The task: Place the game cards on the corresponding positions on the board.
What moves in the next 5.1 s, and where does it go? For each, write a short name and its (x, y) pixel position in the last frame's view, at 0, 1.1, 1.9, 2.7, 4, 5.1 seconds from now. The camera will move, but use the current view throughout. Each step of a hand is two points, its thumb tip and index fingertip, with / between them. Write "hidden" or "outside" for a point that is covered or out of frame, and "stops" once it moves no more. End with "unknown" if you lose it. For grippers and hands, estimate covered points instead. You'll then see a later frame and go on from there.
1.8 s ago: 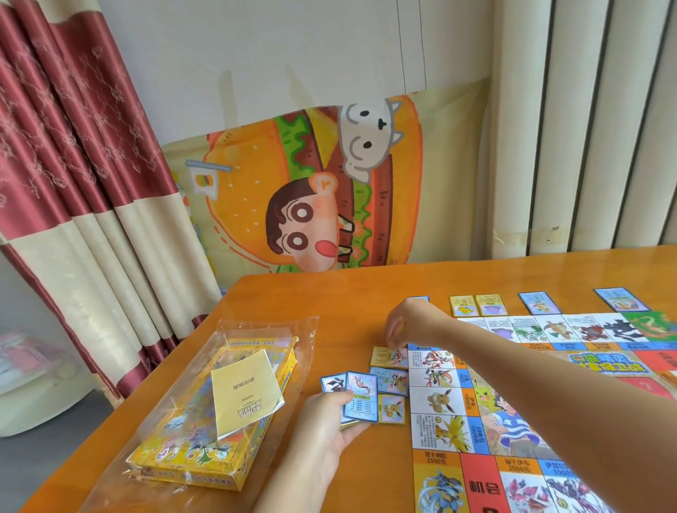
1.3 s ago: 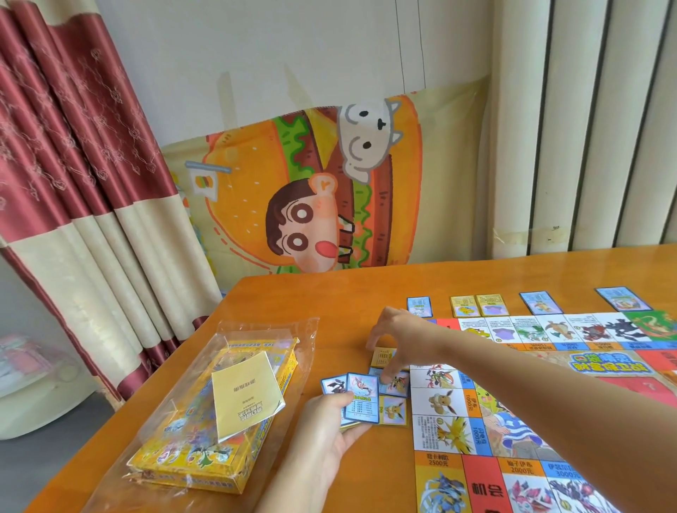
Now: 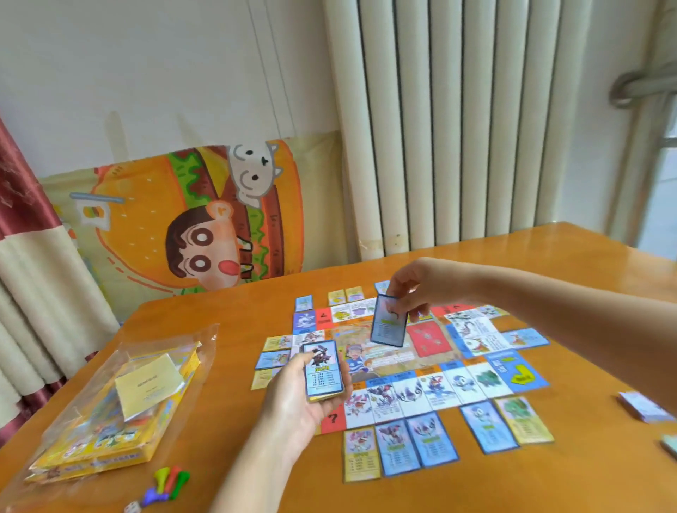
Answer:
blue game card with serpent: (389, 320) (478, 422) (449, 394) (505, 285) (515, 323) (515, 323)
blue game card with black creature: (322, 368) (405, 425) (405, 459) (415, 318) (465, 323) (436, 258)
stack of game cards: (323, 373) (403, 430) (380, 446) (405, 318) (458, 323) (386, 289)
left hand: (315, 354)/(337, 355) (403, 418)/(416, 427) (408, 448)/(407, 441) (409, 314)/(414, 313) (459, 322)/(468, 320) (385, 286)/(393, 278)
right hand: (392, 310)/(393, 311) (478, 408)/(467, 393) (462, 385)/(451, 373) (498, 279)/(501, 285) (502, 321)/(504, 311) (441, 263)/(437, 253)

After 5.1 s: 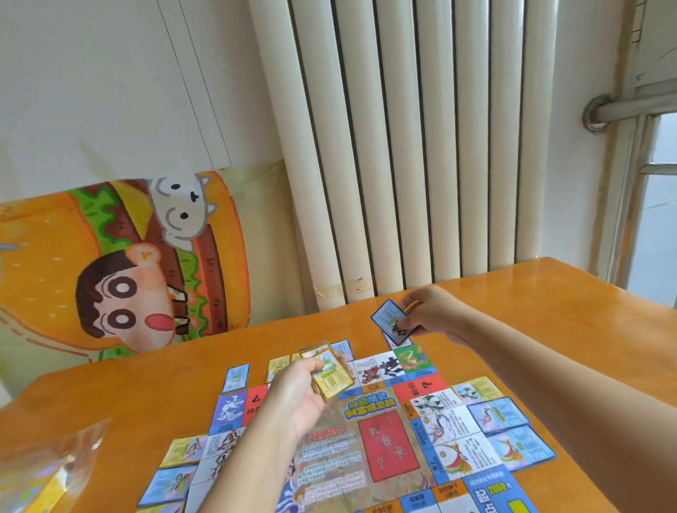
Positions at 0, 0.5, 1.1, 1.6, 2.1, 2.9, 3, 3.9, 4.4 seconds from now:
blue game card with black creature: (392, 322) (367, 329) (373, 341) stops
yellow game card with green creature: (330, 373) (313, 356) (314, 363) (312, 367) (297, 328) (317, 335) (320, 337) (320, 355) (299, 361)
yellow game card with red and purple figure: hidden hidden hidden hidden (264, 331) (252, 370) (258, 368) (284, 369) (258, 368)
stack of game cards: (326, 370) (301, 351) (302, 359) (299, 359) (267, 333) (257, 371) (262, 369) (288, 370) (262, 368)
left hand: (324, 367)/(335, 354) (316, 353)/(314, 347) (318, 361)/(315, 355) (310, 367)/(308, 358) (298, 329)/(291, 325) (261, 366)/(267, 356) (263, 365)/(271, 358) (285, 367)/(290, 359) (263, 368)/(266, 361)
right hand: (400, 327)/(395, 313) (369, 333)/(362, 313) (373, 341)/(365, 316) (374, 339)/(370, 315) (312, 330)/(311, 336) (325, 322)/(319, 318) (320, 323)/(312, 324) (313, 352)/(315, 340) (292, 367)/(301, 348)

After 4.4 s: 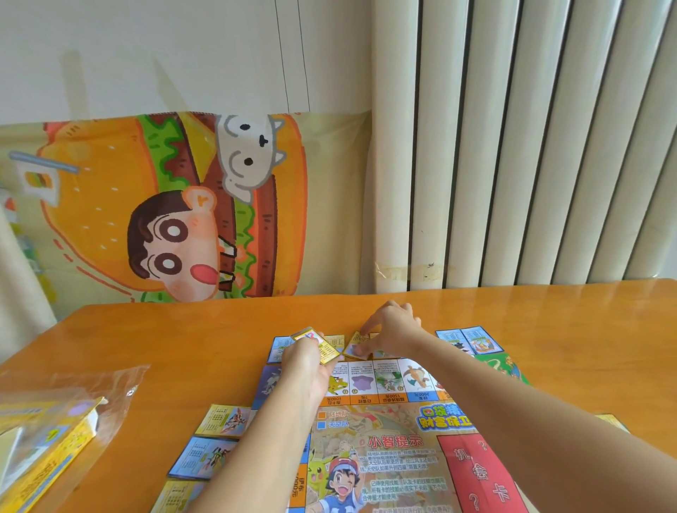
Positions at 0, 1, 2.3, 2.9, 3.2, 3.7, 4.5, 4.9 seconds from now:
yellow game card with green creature: (362, 346) (378, 344) stops
yellow game card with red and purple figure: (318, 345) (346, 322) outside outside outside stops
stack of game cards: (318, 346) (334, 318) outside outside outside outside hidden hidden
left hand: (318, 346)/(325, 338) (356, 324)/(351, 315) outside outside outside outside outside outside
right hand: (350, 351)/(360, 331) (379, 287)/(372, 291) outside outside outside outside outside outside

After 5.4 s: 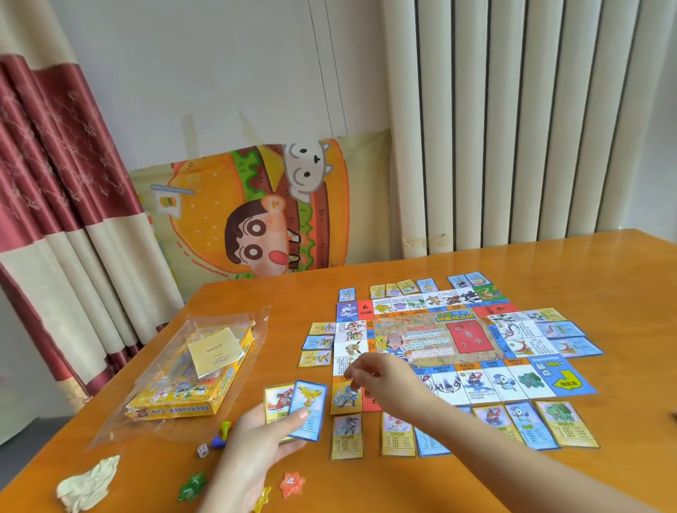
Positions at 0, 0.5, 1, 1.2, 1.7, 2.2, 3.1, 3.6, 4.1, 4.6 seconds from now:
blue game card with yellow bird: (307, 410) (334, 377) (307, 370) (310, 375) stops
yellow game card with dark red creature: (278, 403) (279, 397) (256, 377) (263, 378) (315, 348) (428, 269) (446, 271) (441, 280) stops
left hand: (309, 416)/(304, 404) (286, 398)/(300, 394) (259, 381)/(273, 373) (267, 381)/(277, 372) (314, 358)/(304, 348) (414, 260)/(406, 262) (435, 284)/(435, 276) (428, 285)/(428, 279) (434, 275)/(432, 271) (552, 352)/(536, 350)
right hand: (350, 369)/(344, 377) (344, 371)/(344, 373) (315, 367)/(319, 361) (318, 367)/(321, 360) (323, 317)/(313, 321) (434, 266)/(436, 270) (447, 265)/(453, 269) (443, 277)/(452, 276) (452, 264)/(459, 265) (566, 337)/(563, 320)

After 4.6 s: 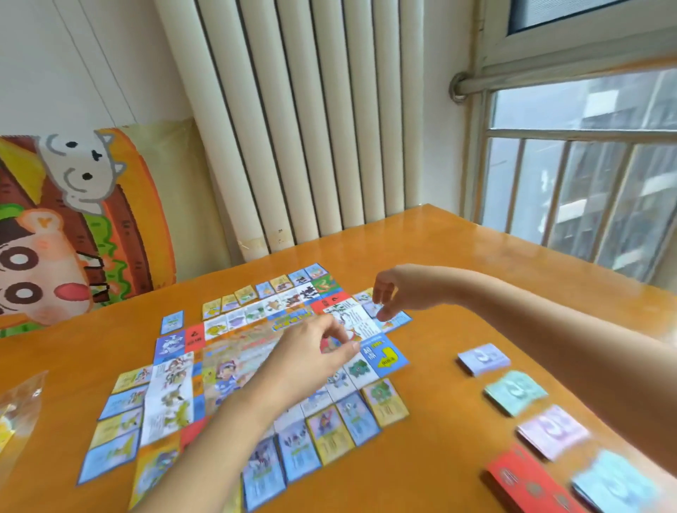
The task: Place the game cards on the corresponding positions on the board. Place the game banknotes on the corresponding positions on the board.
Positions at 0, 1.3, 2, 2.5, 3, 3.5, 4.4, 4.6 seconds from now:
stack of purple banknotes: (483, 360) (496, 356) outside outside outside outside outside outside
left hand: (366, 345)/(354, 347) (474, 380)/(459, 359) (639, 436)/(650, 417) (650, 443)/(664, 435) (650, 417)/outside (452, 493)/(470, 489) outside outside
right hand: (381, 322)/(379, 304) (497, 360)/(469, 347) outside/(664, 448) outside outside (498, 511)/outside outside outside

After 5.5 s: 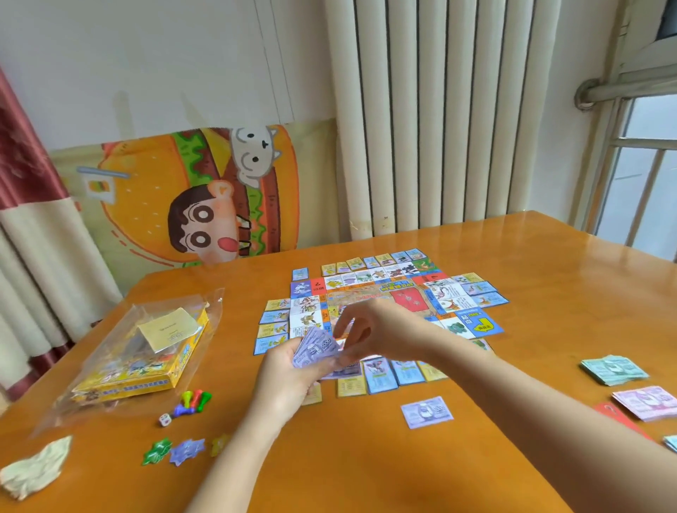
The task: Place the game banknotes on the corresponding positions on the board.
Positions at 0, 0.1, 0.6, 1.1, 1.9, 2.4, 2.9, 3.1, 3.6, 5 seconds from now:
stack of purple banknotes: (315, 349) (300, 335) (200, 306) (192, 312) (274, 242) (313, 247) (310, 254) (307, 254) (310, 255) (332, 245)
purple banknote: (343, 365) (322, 352) (264, 303) (242, 332) (240, 327) (239, 325) (239, 325) (239, 325) (239, 325) hidden
purple banknote: hidden hidden hidden hidden (294, 237) (355, 243) (353, 244) (356, 233) (353, 247) (349, 241)
left hand: (338, 361)/(334, 350) (314, 337)/(315, 334) (198, 307)/(211, 299) (190, 315)/(200, 305) (292, 246)/(288, 242) (313, 250)/(319, 248) (310, 256)/(315, 254) (306, 257)/(312, 255) (309, 258)/(315, 256) (332, 248)/(335, 245)
right hand: (342, 363)/(337, 339) (324, 350)/(315, 327) (263, 292)/(255, 291) (243, 325)/(246, 312) (290, 243)/(290, 239) (358, 243)/(360, 246) (354, 242)/(356, 238) (358, 238)/(355, 237) (354, 252)/(362, 244) (339, 218)/(339, 229)

